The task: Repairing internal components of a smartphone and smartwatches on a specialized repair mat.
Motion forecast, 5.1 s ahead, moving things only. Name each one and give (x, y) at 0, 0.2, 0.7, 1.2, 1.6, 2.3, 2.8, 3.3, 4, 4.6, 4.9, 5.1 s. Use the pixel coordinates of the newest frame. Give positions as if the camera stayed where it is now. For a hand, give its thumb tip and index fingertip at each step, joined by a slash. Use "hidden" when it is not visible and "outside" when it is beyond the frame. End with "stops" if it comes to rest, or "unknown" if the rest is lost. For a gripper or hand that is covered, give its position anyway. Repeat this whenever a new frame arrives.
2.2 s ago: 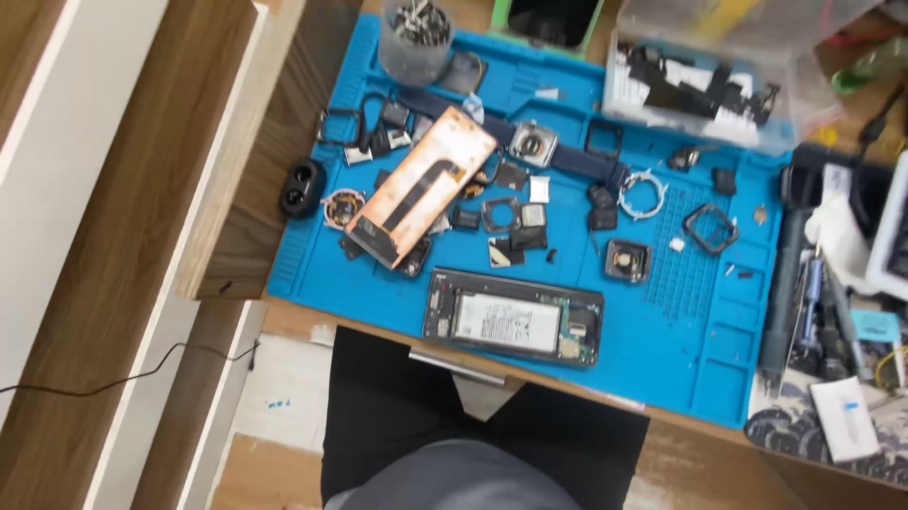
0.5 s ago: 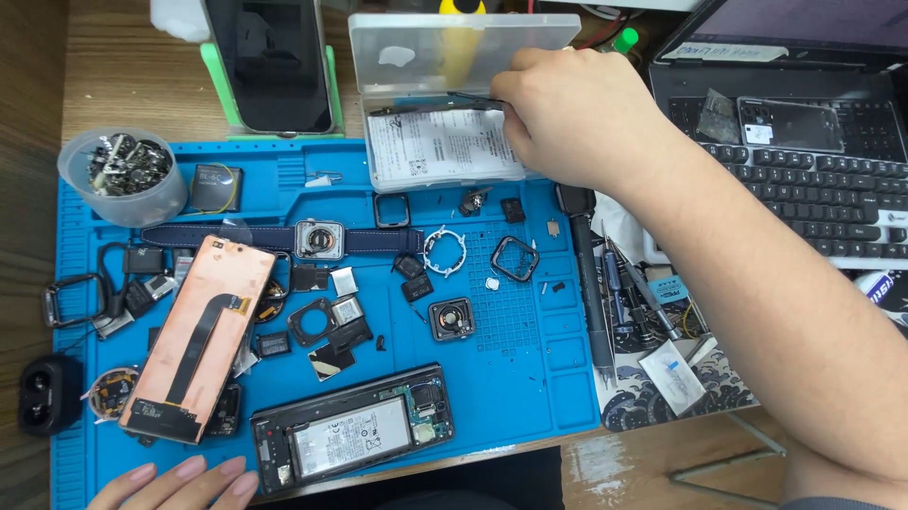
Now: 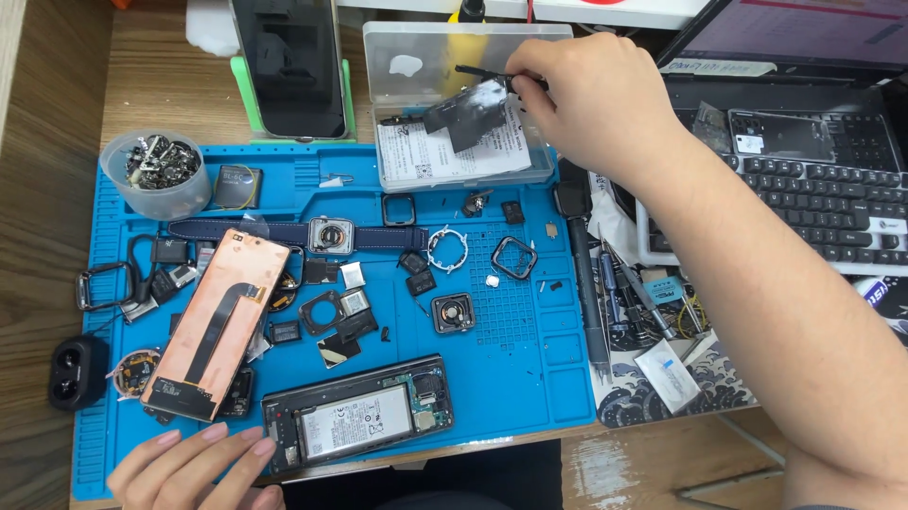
black antenna cover with flexible foil sheet: (475, 109) (467, 122) (475, 139) (464, 144) (466, 147) (463, 153) (467, 155) (462, 151) stops
small black phone speaker module: (399, 120) (399, 120) (399, 120) (399, 120) (399, 120) (418, 128) (421, 128) (419, 106) (443, 137) (496, 299) (484, 355) (482, 369)
left hand: (267, 479)/(268, 438) (287, 489)/(285, 433) (490, 243)/(462, 154) (473, 248)/(453, 169) (456, 246)/(450, 168) (368, 124)/(374, 136) (360, 137)/(366, 155) (354, 107)/(360, 120) (404, 122)/(405, 137) (432, 311)/(450, 294) (436, 361)/(445, 340) (432, 389)/(441, 365)
right hand: (528, 78)/(520, 74) (516, 93)/(511, 87) (503, 149)/(503, 137) (505, 143)/(494, 115) (508, 143)/(495, 114) (509, 134)/(498, 122) (520, 131)/(504, 128) (520, 126)/(499, 124) (490, 104)/(475, 109) (515, 279)/(488, 270) (511, 348)/(496, 335) (531, 382)/(516, 352)

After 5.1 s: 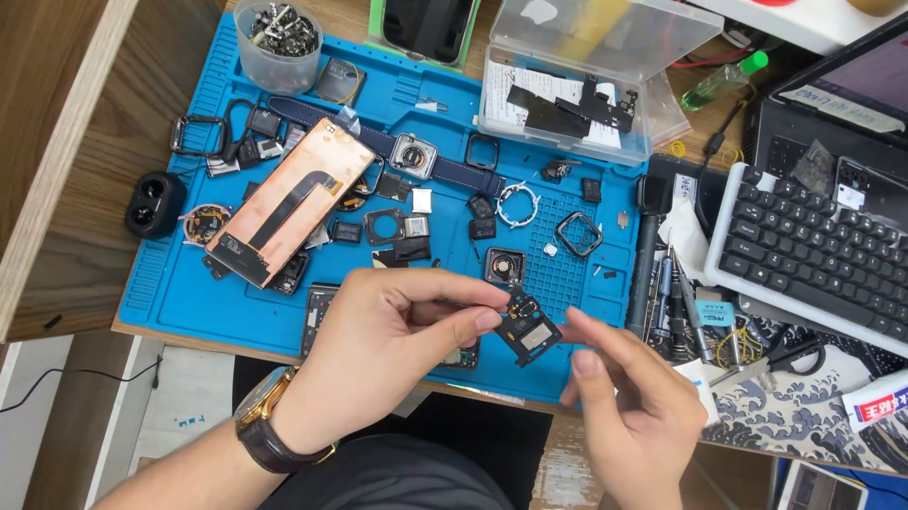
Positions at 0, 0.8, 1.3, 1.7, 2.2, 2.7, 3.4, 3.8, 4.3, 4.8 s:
small black phone speaker module: (526, 326) (551, 335) (547, 332) (468, 338) (463, 336) (464, 336) (411, 361) (429, 399) (451, 413) (450, 482)
left hand: (495, 317)/(506, 300) (323, 328)/(338, 304) (385, 350)/(383, 319) (381, 347)/(380, 318) (380, 347)/(378, 320) (382, 345)/(380, 318) (392, 404)/(420, 308) (382, 368)/(438, 415) (409, 376)/(464, 429) (417, 472)/(435, 428)
right hand: (584, 347)/(575, 315) (553, 341)/(568, 329) (547, 338)/(564, 313) (483, 340)/(473, 344) (478, 340)/(468, 340) (473, 345)/(470, 336) (502, 437)/(505, 398) (427, 421)/(452, 354) (449, 449)/(473, 378) (494, 505)/(470, 464)

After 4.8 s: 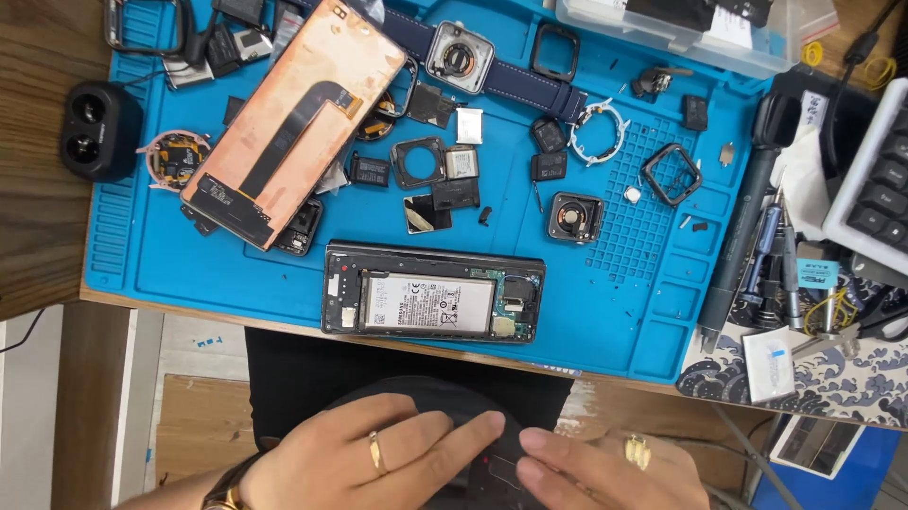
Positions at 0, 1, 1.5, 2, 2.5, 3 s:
small black phone speaker module: (502, 470) (598, 414) (540, 329) (512, 312) stops
left hand: (474, 480)/(494, 426) (494, 421)/(499, 331) (493, 402)/(481, 290) (459, 350)/(449, 272) (483, 379)/(486, 276) (495, 377)/(507, 269)
right hand: (547, 485)/(523, 448) (670, 482)/(605, 419) (550, 370)/(550, 326) (523, 349)/(522, 310) (524, 355)/(522, 311) (520, 358)/(526, 331)

